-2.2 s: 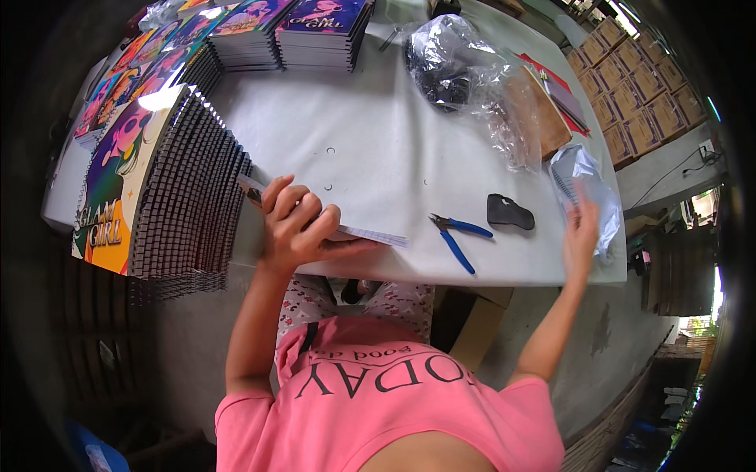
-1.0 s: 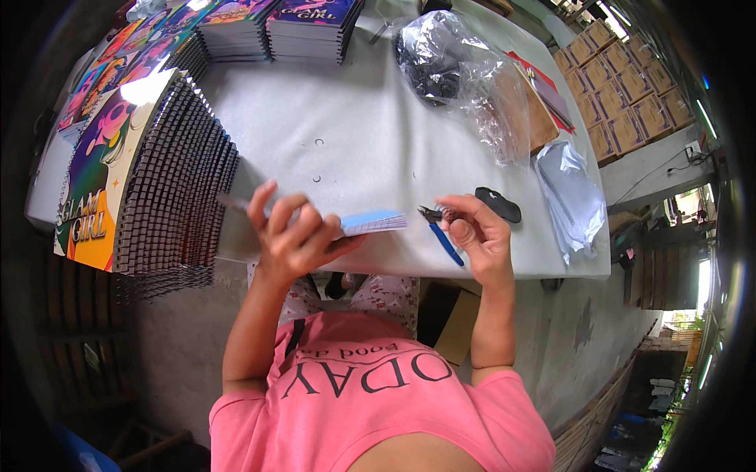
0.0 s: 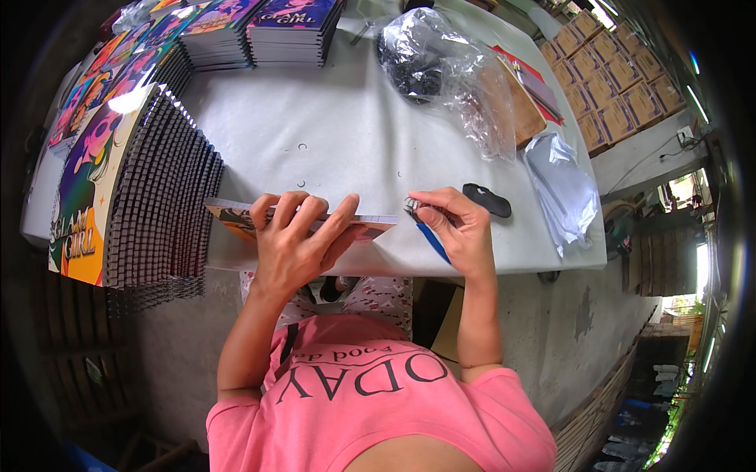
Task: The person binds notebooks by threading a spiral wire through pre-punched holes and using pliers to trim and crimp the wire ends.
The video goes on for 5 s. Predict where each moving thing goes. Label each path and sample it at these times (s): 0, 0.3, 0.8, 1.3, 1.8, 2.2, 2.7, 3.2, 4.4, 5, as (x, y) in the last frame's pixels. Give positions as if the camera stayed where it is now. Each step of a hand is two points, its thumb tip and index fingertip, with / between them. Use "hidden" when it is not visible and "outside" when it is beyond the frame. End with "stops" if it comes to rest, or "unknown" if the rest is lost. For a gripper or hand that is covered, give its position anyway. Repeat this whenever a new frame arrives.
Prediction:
Glam Girl notebook: (301, 222) (302, 225) (300, 234) (302, 226) (309, 212) (307, 219) (291, 214) (309, 214) (323, 223) (325, 223)
black spiral binding coil: (417, 208) (408, 224) (410, 261) (408, 238) (416, 235) (425, 252) (407, 260) (381, 236) (350, 206) (334, 198)
black rubber pad: (487, 201) (487, 201) (487, 201) (487, 201) (487, 201) (494, 196) (401, 228) (399, 176) (323, 192) (455, 167)
left hand: (353, 230)/(354, 198) (352, 231)/(352, 203) (351, 258)/(361, 252) (371, 236)/(348, 214) (370, 228)/(339, 200) (375, 242)/(331, 222) (377, 240)/(333, 217) (355, 231)/(299, 186) (329, 211)/(257, 167) (285, 183)/(271, 195)
right hand: (420, 209)/(412, 195) (409, 231)/(398, 221) (415, 263)/(404, 251) (408, 261)/(402, 228) (422, 237)/(407, 222) (501, 211)/(496, 194) (409, 227)/(402, 221) (402, 188)/(389, 168) (331, 185)/(307, 177) (470, 188)/(465, 163)

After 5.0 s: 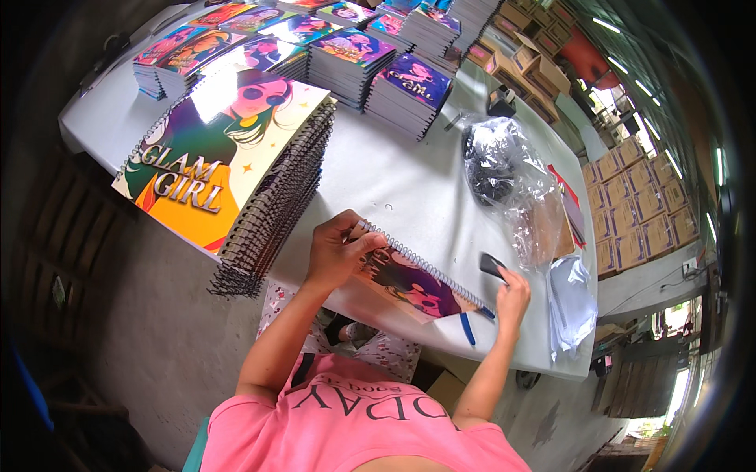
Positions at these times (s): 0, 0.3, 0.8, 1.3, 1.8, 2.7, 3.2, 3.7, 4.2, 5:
Glam Girl notebook: (404, 281) (419, 230) (438, 230) (436, 230) (481, 360) (248, 105) (221, 144) (230, 141) (242, 135) (253, 144)
black spiral binding coil: (423, 264) (425, 224) (430, 224) (427, 218) (467, 251) (363, 141) (317, 175) (301, 181) (299, 169) (267, 181)
blue-handled cutting pliers: (470, 319) (465, 308) (462, 284) (436, 311) (474, 306) stops
black rubber pad: (494, 267) (513, 290) stops
tall stack of spiral notebooks: (242, 177) (242, 177) (242, 177) (242, 177) (242, 177) (242, 177) (242, 177) (229, 183) (245, 173) (264, 192)
left hand: (384, 236)/(364, 239) (399, 243)/(394, 223) (399, 251)/(408, 227) (396, 249)/(382, 216) (331, 353)/(316, 314) (82, 165)/(121, 126) (114, 155)/(156, 133) (112, 151)/(158, 133) (123, 231)/(150, 190) (167, 213)/(205, 188)
right hand: (500, 287)/(503, 265) (458, 320)/(475, 300) (431, 303)/(442, 270) (423, 326)/(426, 287) (532, 298)/(506, 251) (303, 73)/(346, 42) (301, 101)/(352, 72) (319, 72)/(330, 66) (345, 164)/(344, 136) (328, 228)/(330, 218)

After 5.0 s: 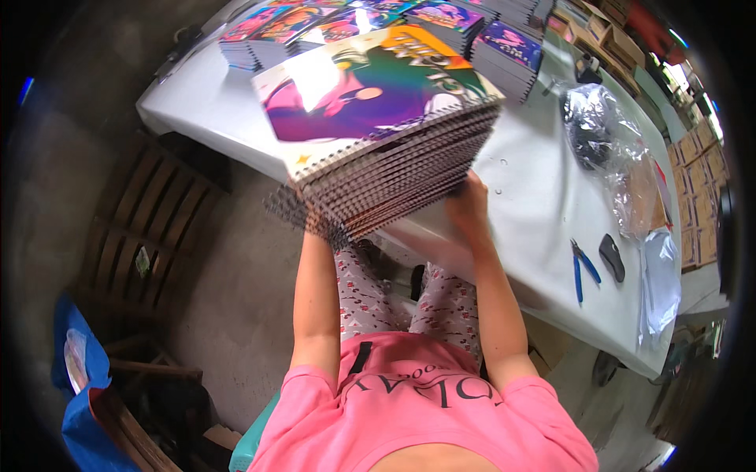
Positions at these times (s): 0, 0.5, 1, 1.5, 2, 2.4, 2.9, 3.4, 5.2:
Glam Girl notebook: (372, 94) (376, 76) (374, 87) (374, 87) (374, 87) (374, 87) (374, 87) hidden hidden
black spiral binding coil: (384, 133) (392, 116) (380, 110) (380, 110) (380, 110) (380, 110) (380, 110) hidden hidden
blue-handled cutting pliers: (581, 263) (581, 263) (581, 263) (578, 257) (385, 263) (371, 254) (371, 251) (384, 249) (374, 249)
tall stack of spiral notebooks: (384, 142) (383, 149) (385, 164) stops
left hand: (277, 167)/(315, 145) (279, 139)/(327, 130) (274, 138)/(311, 129) (355, 232)/(338, 217) (336, 229)/(339, 226) (336, 229)/(339, 228) (336, 231)/(338, 230) (339, 235)/(340, 231) (333, 227)/(336, 225)
right hand: (444, 181)/(446, 172) (380, 228)/(467, 167) (406, 226)/(486, 165) (574, 268)/(592, 252) (397, 276)/(396, 244) (383, 265)/(381, 238) (375, 259)/(383, 241) (387, 257)/(399, 233) (368, 256)/(378, 238)

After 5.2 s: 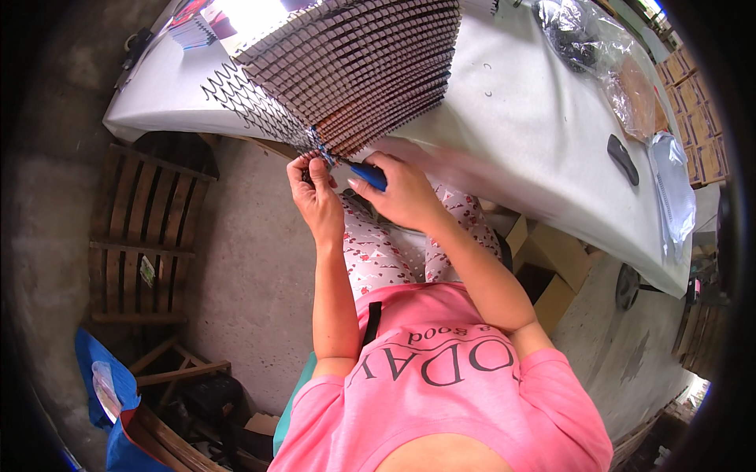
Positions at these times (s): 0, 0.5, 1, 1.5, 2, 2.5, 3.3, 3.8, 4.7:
blue-handled cutting pliers: (364, 172) (365, 165) (356, 166) (368, 161) (354, 160) (353, 158) (356, 154) (367, 157) (366, 143)
left hand: (314, 158)/(318, 158) (318, 160)/(319, 157) (317, 160)/(319, 158) (298, 175)/(311, 157) (313, 150)/(317, 154) (311, 155)/(308, 149) (286, 155)/(301, 145) (306, 144)/(310, 144) (291, 168)/(301, 151)
right hand: (360, 184)/(368, 164) (381, 180)/(381, 149) (366, 181)/(369, 151) (382, 175)/(382, 143) (376, 175)/(371, 148) (369, 172)/(369, 141) (372, 170)/(369, 135) (387, 173)/(377, 139) (381, 163)/(378, 124)

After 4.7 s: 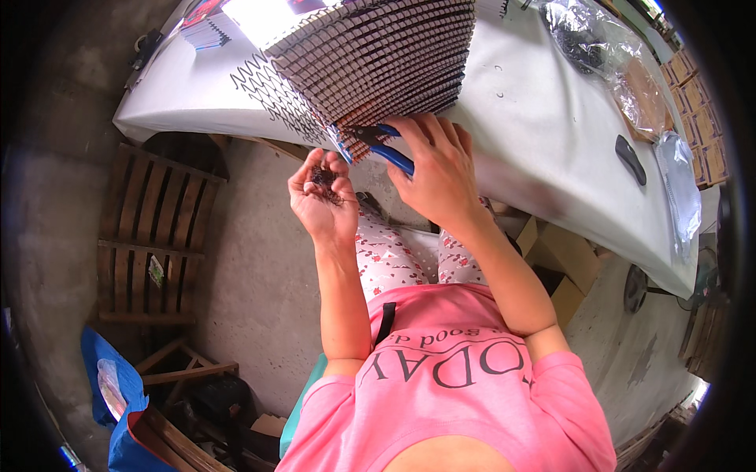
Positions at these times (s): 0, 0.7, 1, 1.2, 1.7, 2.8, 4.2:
blue-handled cutting pliers: (382, 143) (372, 146) (383, 144) (366, 140) (382, 144) (375, 139) (360, 131)
bunch of black wire offcuts: (324, 183) (305, 164) (306, 168) (306, 168) (319, 176) (296, 165) (294, 167)
left hand: (306, 167)/(316, 151) (317, 133)/(320, 133) (317, 138)/(314, 132) (319, 139)/(316, 133) (300, 157)/(313, 145) (315, 130)/(315, 121) (310, 139)/(304, 121)
right hand: (396, 162)/(394, 123) (386, 161)/(385, 127) (395, 158)/(397, 124) (380, 154)/(382, 122) (394, 157)/(390, 123) (395, 155)/(389, 113) (380, 153)/(376, 112)

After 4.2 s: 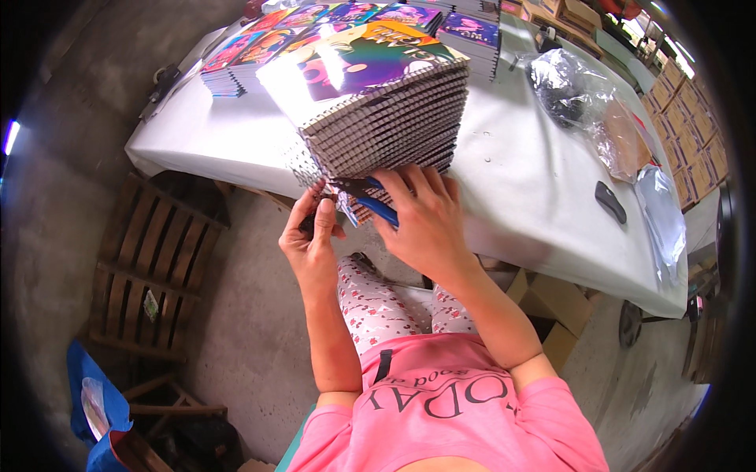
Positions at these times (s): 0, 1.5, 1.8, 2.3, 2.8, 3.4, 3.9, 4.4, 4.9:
blue-handled cutting pliers: (366, 196) (600, 152) (597, 149) (607, 163) (623, 196) (620, 188) (561, 231) (395, 213) (365, 196)
clear plastic bag of wire scraps: (581, 104) (616, 121) (616, 118) (585, 109) (590, 124) (587, 123) (570, 119) stops
bunch of black wire offcuts: (308, 224) (538, 132) (542, 81) hidden hidden hidden hidden hidden hidden
left hand: (324, 201)/(318, 183) (551, 115)/(556, 116) (560, 74)/(565, 77) (566, 111)/(567, 108) (554, 137)/(551, 111) (538, 143)/(551, 117) (487, 329)/(510, 304) (341, 196)/(303, 174) (315, 182)/(308, 172)
right hand: (382, 215)/(381, 180) (596, 151)/(599, 150) (589, 148)/(590, 148) (602, 156)/(600, 157) (618, 188)/(618, 191) (611, 178)/(616, 182) (531, 251)/(559, 199) (401, 231)/(397, 190) (374, 212)/(375, 174)

